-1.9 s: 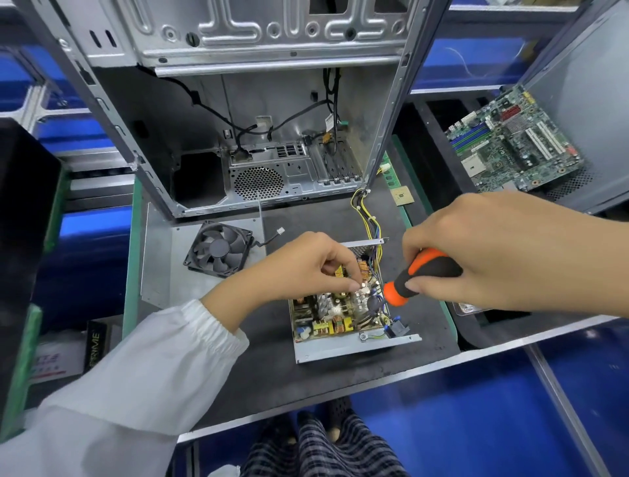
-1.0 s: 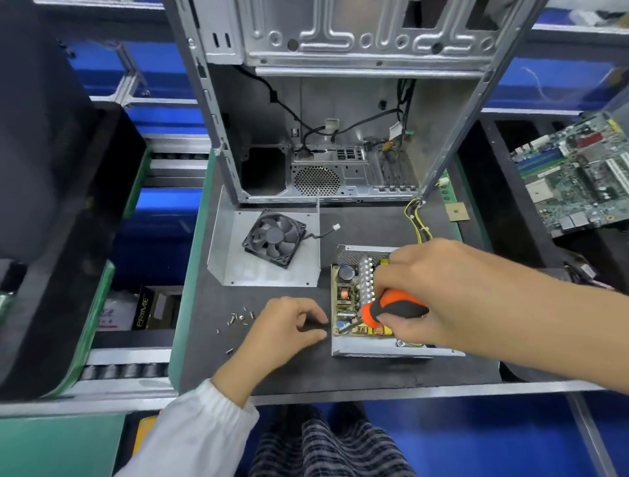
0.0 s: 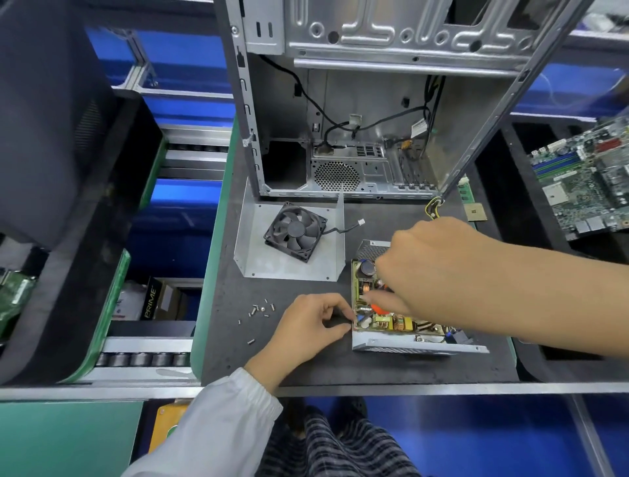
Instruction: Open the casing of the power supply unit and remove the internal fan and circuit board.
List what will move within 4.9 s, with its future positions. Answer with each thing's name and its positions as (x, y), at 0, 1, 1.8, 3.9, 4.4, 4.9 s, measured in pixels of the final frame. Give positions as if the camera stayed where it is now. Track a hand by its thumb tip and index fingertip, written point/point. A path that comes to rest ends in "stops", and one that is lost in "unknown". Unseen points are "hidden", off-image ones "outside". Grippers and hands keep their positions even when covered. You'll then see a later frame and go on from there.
orange and black screwdriver: (379, 307) (394, 287) (395, 271) (394, 282) (404, 287) (403, 286)
left hand: (348, 321)/(351, 318) (387, 303)/(395, 290) (393, 311)/(397, 296) (389, 308)/(381, 287) (394, 308)/(375, 290) (393, 306)/(395, 283)
right hand: (353, 289)/(401, 277) (414, 284)/(365, 283) (366, 295)/(389, 259) (344, 283)/(379, 269) (376, 317)/(374, 265) (392, 291)/(374, 263)

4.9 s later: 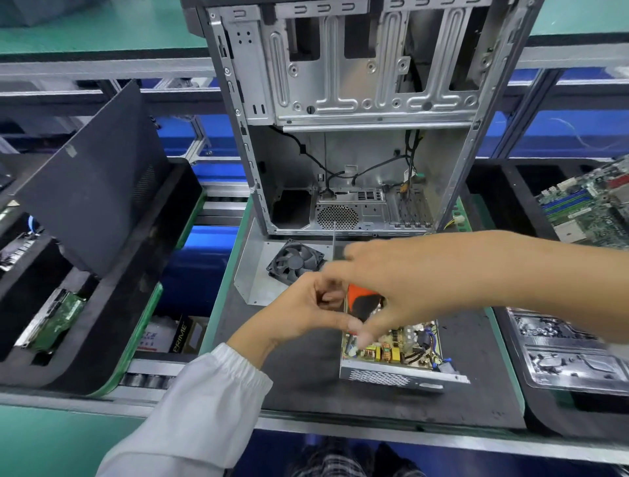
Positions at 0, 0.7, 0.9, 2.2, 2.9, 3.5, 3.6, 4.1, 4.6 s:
orange and black screwdriver: (363, 302) (355, 305) (356, 302) (344, 271) (365, 286) (393, 301) (396, 299) (436, 286) (434, 276)
left hand: (363, 325)/(360, 302) (362, 321)/(351, 309) (355, 325)/(352, 310) (328, 349)/(337, 342) (266, 317)/(285, 321) (271, 323)/(288, 312) (272, 324)/(287, 311) (296, 311)/(302, 307) (419, 303)/(418, 302)
right hand: (349, 305)/(341, 283) (334, 297)/(343, 283) (361, 325)/(335, 305) (323, 267)/(339, 259) (351, 278)/(372, 274) (380, 294)/(395, 287) (386, 295)/(399, 288) (427, 279)/(444, 273) (437, 247)/(448, 268)

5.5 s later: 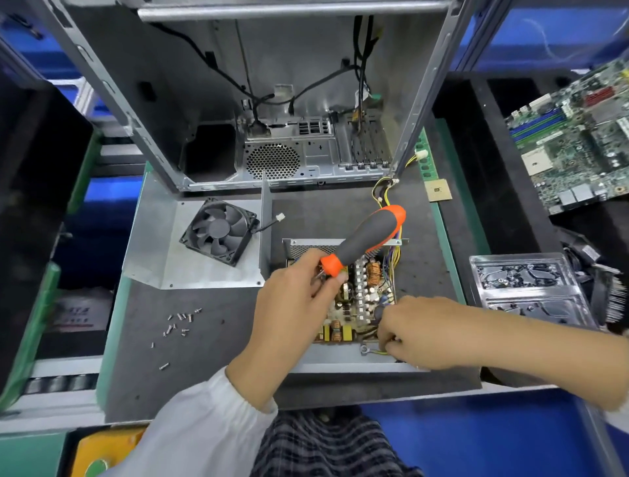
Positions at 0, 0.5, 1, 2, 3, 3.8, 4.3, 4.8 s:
orange and black screwdriver: (356, 245) (356, 248) (358, 250) (365, 255) (415, 290) (414, 293) (387, 338) (402, 339)
left hand: (343, 272)/(331, 275) (342, 272)/(334, 274) (343, 273)/(333, 273) (358, 279)/(345, 267) (330, 279)/(343, 283) (331, 283)/(346, 286) (345, 304)/(364, 281) (365, 351)/(387, 325)
right hand: (391, 338)/(392, 350) (394, 337)/(409, 341) (381, 350)/(402, 349) (365, 347)/(377, 347) (383, 292)/(410, 298) (384, 299)/(410, 299) (352, 358)/(374, 344) (378, 382)/(386, 347)

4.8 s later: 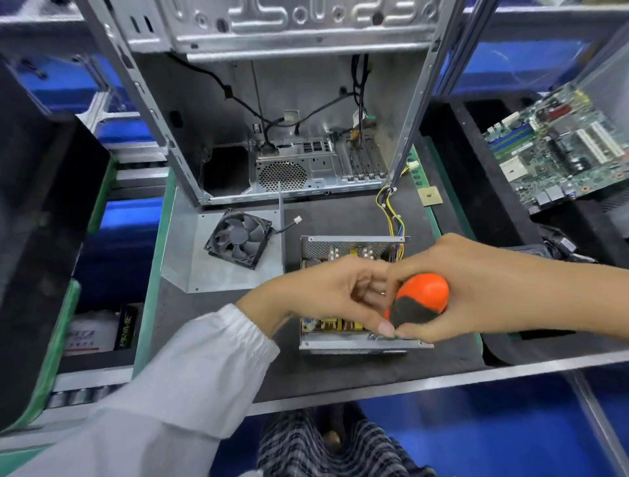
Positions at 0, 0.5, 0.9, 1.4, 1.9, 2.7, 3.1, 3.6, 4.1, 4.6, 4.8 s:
orange and black screwdriver: (415, 303) (419, 311) (411, 321) (411, 338) (436, 324) (436, 305) (401, 334) (418, 305) (426, 299) (397, 311) (429, 304)
left hand: (381, 329)/(398, 307) (395, 340)/(395, 316) (382, 306)/(409, 294) (391, 330)/(432, 311) (411, 341)/(432, 321) (409, 332)/(428, 307) (401, 331)/(440, 316) (395, 318)/(427, 292) (405, 336)/(436, 316) (397, 335)/(427, 328) (411, 333)/(419, 315)
right hand: (399, 337)/(402, 313) (389, 327)/(417, 332) (414, 339)/(446, 341) (446, 322)/(428, 320) (406, 314)/(450, 324) (406, 294)/(433, 317) (412, 280)/(467, 320) (408, 318)/(440, 321) (402, 313)/(455, 316) (403, 290)/(400, 283) (397, 296)/(435, 313)

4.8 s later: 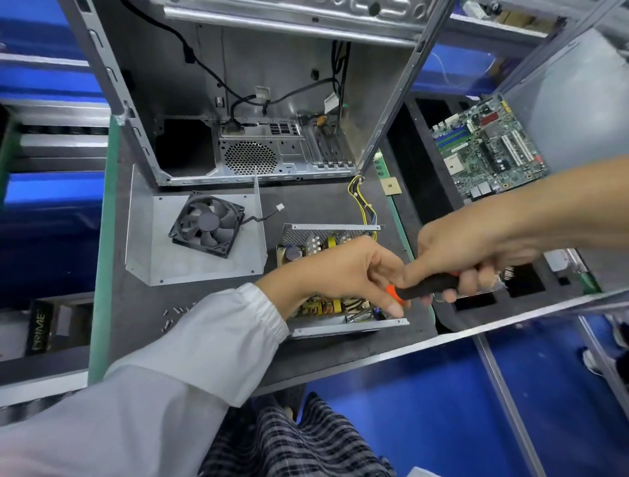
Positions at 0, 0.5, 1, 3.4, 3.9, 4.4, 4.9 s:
orange and black screwdriver: (418, 287) (402, 292) (385, 318) hidden (401, 293) (397, 293) (413, 272)
left hand: (394, 313)/(400, 296) (377, 314)/(389, 309) (376, 312)/(408, 303) (394, 314)/(414, 320) (388, 313)/(412, 314) (389, 312)/(399, 304) (375, 303)/(389, 290)
right hand: (387, 281)/(423, 295) (392, 306)/(400, 284) (409, 299)/(388, 296) unknown

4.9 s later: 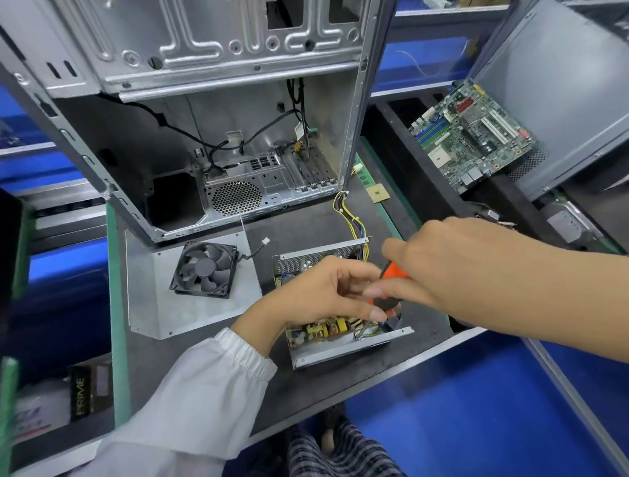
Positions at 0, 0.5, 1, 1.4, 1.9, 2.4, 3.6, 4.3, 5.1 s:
orange and black screwdriver: (389, 285) (391, 280) (332, 234) (308, 240) (299, 233) (306, 238) (282, 239) (126, 285) (129, 286)
left hand: (373, 317)/(385, 301) (378, 316)/(402, 295) (345, 264)/(356, 240) (323, 265)/(328, 239) (316, 262)/(317, 234) (322, 267)/(322, 242) (304, 264)/(300, 241) (158, 310)/(154, 279) (166, 312)/(154, 289)
right hand: (359, 300)/(396, 262) (373, 301)/(368, 266) (383, 286)/(379, 290) (365, 329)/(366, 327) (360, 314)/(370, 323) (364, 307)/(380, 320) (351, 325)/(356, 327) (198, 347)/(198, 345) (154, 296)/(137, 292)

